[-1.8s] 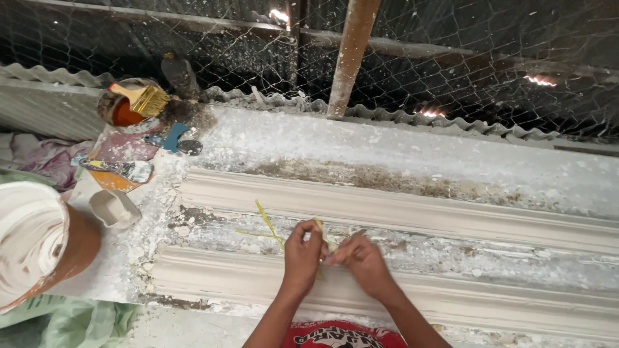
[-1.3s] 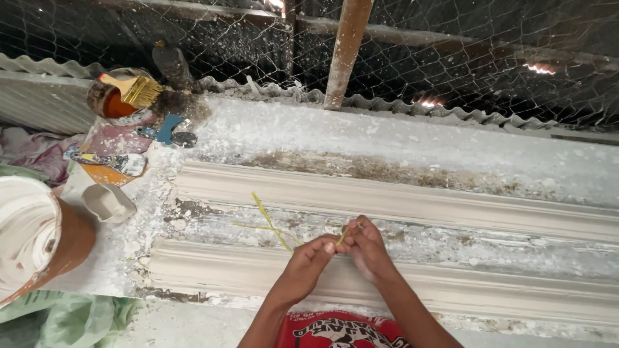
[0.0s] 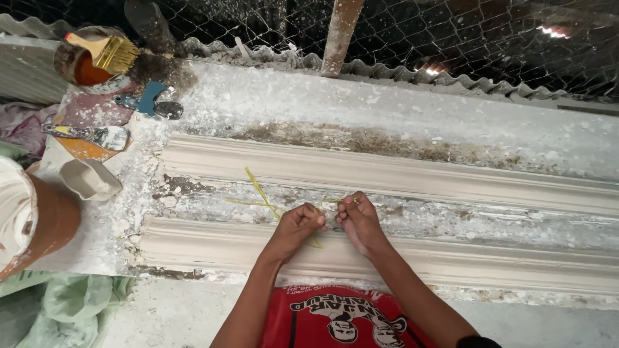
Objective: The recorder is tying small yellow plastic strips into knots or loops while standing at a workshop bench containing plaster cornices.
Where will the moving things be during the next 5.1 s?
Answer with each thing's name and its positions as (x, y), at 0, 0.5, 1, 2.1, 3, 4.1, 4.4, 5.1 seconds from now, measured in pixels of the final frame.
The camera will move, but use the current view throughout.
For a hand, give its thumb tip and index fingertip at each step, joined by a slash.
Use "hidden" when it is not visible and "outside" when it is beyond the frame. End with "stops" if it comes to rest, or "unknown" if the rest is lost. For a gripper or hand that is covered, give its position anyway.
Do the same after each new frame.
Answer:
yellow plastic strip: (332, 201) (330, 210) (361, 202) hidden hidden hidden hidden hidden
yellow plastic strip: (269, 206) (269, 206) (276, 204) (407, 258) (464, 232) (506, 190) (498, 186) (506, 239)
left hand: (325, 220)/(320, 222) (307, 219)/(303, 205) (299, 224)/(304, 224) (355, 233)/(359, 238) (397, 224)/(388, 219) (406, 211)/(407, 211) (416, 218)/(414, 215) (422, 239)/(427, 237)
right hand: (346, 198)/(349, 200) (342, 204)/(339, 206) (365, 200)/(373, 196) (394, 195)/(386, 197) (398, 204)/(385, 206) (408, 197)/(393, 192) (410, 199)/(397, 199) (416, 235)/(415, 245)

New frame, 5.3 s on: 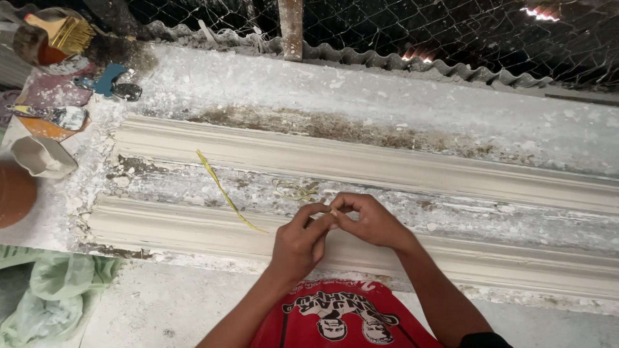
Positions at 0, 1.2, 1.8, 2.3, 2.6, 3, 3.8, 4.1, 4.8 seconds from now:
yellow plastic strip: (334, 212) (331, 201) (323, 202) (329, 200) (329, 204) (332, 202) (328, 206) stops
left hand: (327, 219)/(335, 219) (324, 207)/(330, 202) (314, 200)/(320, 204) (329, 203)/(334, 206) (332, 207)/(332, 208) (328, 206)/(334, 202) (319, 217)/(316, 223) (315, 224)/(320, 223) (308, 204)/(310, 202)
right hand: (330, 217)/(331, 220) (333, 204)/(339, 204) (322, 210)/(319, 197) (336, 199)/(332, 202) (340, 197)/(337, 201) (338, 197)/(335, 198) (344, 204)/(342, 209) (339, 198)/(341, 209) (334, 205)/(345, 204)

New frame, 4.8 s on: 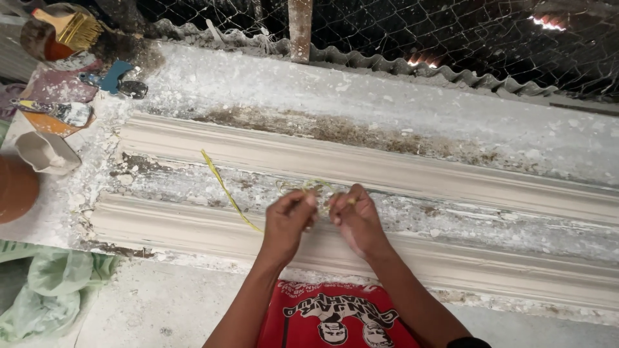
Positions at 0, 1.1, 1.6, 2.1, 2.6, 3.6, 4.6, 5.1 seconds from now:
yellow plastic strip: (327, 201) (301, 206) (314, 200) (302, 200) (307, 192) hidden hidden hidden
yellow plastic strip: (227, 192) (227, 192) (227, 192) (227, 192) (227, 192) (258, 238) (216, 192) (219, 197)
left hand: (311, 200)/(313, 199) (286, 192)/(283, 188) (305, 206)/(307, 210) (285, 199)/(277, 195) (272, 179)/(270, 176) (282, 232)/(289, 229) (255, 207)/(266, 215) (229, 190)/(231, 177)
right hand: (338, 202)/(349, 202) (315, 214)/(321, 211) (327, 193)/(329, 196) (312, 205)/(316, 200) (314, 196)/(316, 194) (290, 197)/(271, 207) (266, 180)/(253, 181) (262, 180)/(255, 190)

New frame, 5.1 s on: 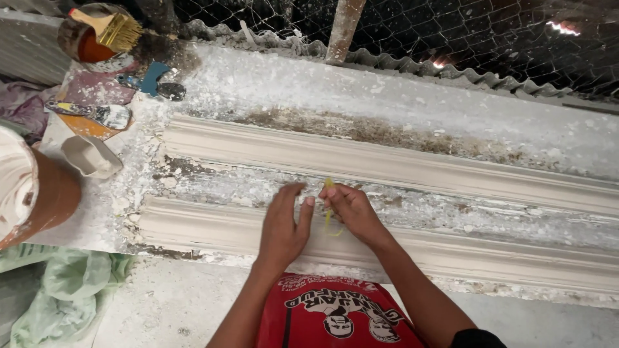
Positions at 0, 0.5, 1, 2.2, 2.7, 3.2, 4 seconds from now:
yellow plastic strip: (329, 208) (322, 195) (359, 168) hidden (332, 209) (339, 202) (337, 194)
left hand: (309, 198)/(306, 185) (300, 190)/(305, 190) (328, 197)/(329, 198) (339, 233)/(342, 233) (324, 197)/(336, 201) (332, 199)/(333, 202) (333, 198)/(338, 198)
right hand: (331, 188)/(320, 197) (352, 186)/(338, 176) (329, 185)/(318, 184) (342, 230)/(346, 239) (339, 197)/(333, 197) (341, 200)/(346, 203) (339, 190)/(335, 188)

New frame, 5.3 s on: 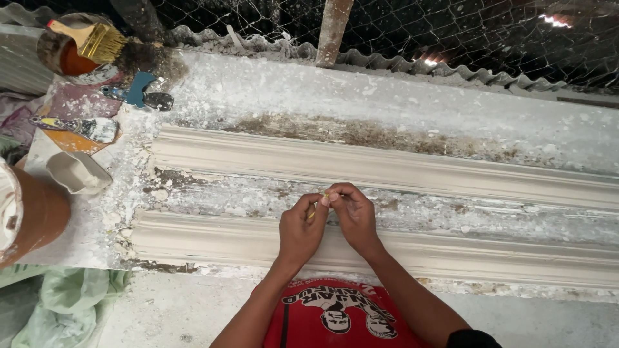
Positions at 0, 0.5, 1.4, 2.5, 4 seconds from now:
yellow plastic strip: (320, 202) (334, 193) (328, 201) (340, 203) (316, 205)
left hand: (326, 202)/(328, 204) (325, 208)/(327, 204) (317, 208)/(317, 221) (320, 213)/(326, 219) (304, 185)/(296, 189)
right hand: (331, 194)/(327, 193) (349, 185)/(344, 182) (342, 197)/(341, 200) (363, 195)/(365, 197) (325, 217)/(332, 214)

